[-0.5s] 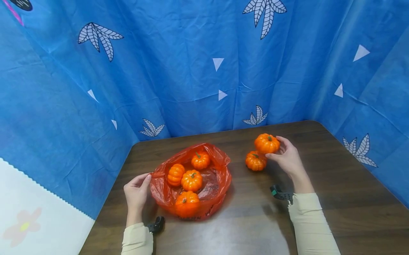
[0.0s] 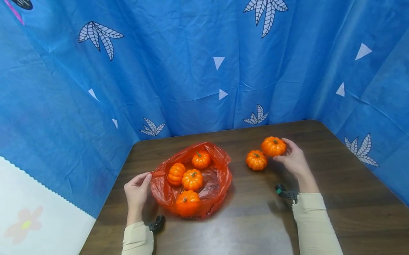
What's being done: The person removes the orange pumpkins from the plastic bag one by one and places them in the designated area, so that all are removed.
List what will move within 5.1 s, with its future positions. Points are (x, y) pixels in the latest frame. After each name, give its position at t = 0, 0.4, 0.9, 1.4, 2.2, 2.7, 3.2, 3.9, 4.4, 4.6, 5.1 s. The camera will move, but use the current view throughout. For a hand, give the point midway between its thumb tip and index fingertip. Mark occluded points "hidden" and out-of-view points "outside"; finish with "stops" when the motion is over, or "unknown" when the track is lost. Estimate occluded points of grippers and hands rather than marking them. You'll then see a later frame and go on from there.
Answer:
small orange pumpkin: (273, 147) (278, 150) (282, 153) (281, 156) (280, 158) stops
right hand: (281, 148) (285, 150) (289, 154) (289, 157) (286, 159) (289, 159) (287, 150) (258, 146) (243, 150) (234, 155) (220, 163)

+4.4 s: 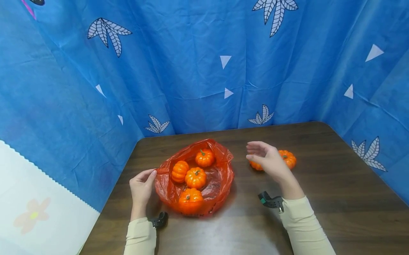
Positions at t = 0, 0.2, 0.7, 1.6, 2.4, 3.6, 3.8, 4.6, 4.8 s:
right hand: (248, 150) (238, 154) (224, 162) (209, 165) (195, 162) (196, 171) (197, 172) (197, 176) (197, 177)

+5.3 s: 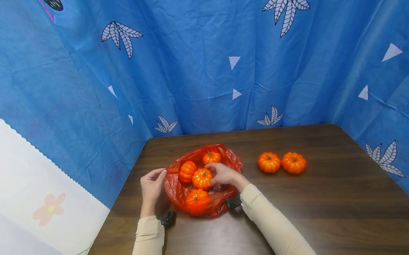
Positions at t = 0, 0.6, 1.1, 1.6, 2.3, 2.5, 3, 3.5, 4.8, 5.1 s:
small orange pumpkin: (203, 178) (203, 180) (203, 180) (205, 179) (205, 174) (205, 174) (207, 173) (210, 170) (222, 162) (227, 160)
right hand: (205, 177) (205, 179) (206, 178) (207, 176) (210, 171) (210, 171) (211, 171) (214, 168) (227, 161) (231, 159)

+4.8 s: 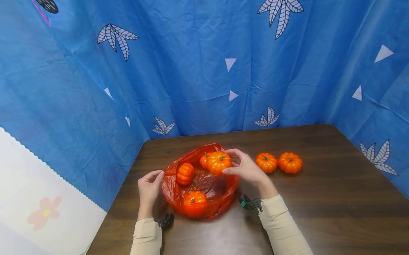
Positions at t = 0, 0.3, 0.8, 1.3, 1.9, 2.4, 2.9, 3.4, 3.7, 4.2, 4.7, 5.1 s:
small orange pumpkin: (219, 163) (223, 161) (233, 156) (244, 152) (256, 148) (266, 144) (274, 144) (282, 145) (288, 145) (298, 147) (308, 149) (313, 152)
right hand: (223, 162) (228, 160) (239, 155) (250, 150) (263, 146) (274, 142) (282, 141) (290, 142) (296, 143) (307, 146) (317, 149) (322, 152)

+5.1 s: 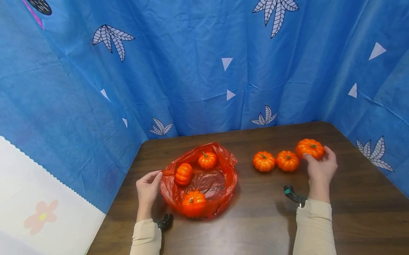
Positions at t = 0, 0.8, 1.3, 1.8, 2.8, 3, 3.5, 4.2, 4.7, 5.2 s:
small orange pumpkin: (310, 150) (315, 155) (315, 158) (313, 159) (307, 158) stops
right hand: (319, 150) (324, 155) (325, 158) (323, 159) (316, 159) (315, 160) (322, 156) (294, 141) (269, 144) (250, 150)

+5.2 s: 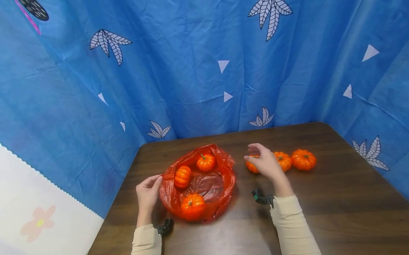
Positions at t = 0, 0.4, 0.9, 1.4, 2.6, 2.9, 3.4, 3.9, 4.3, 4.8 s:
right hand: (247, 152) (233, 154) (216, 157) (203, 161) (188, 172) (185, 172) (183, 172) (181, 172) (182, 173) (185, 177)

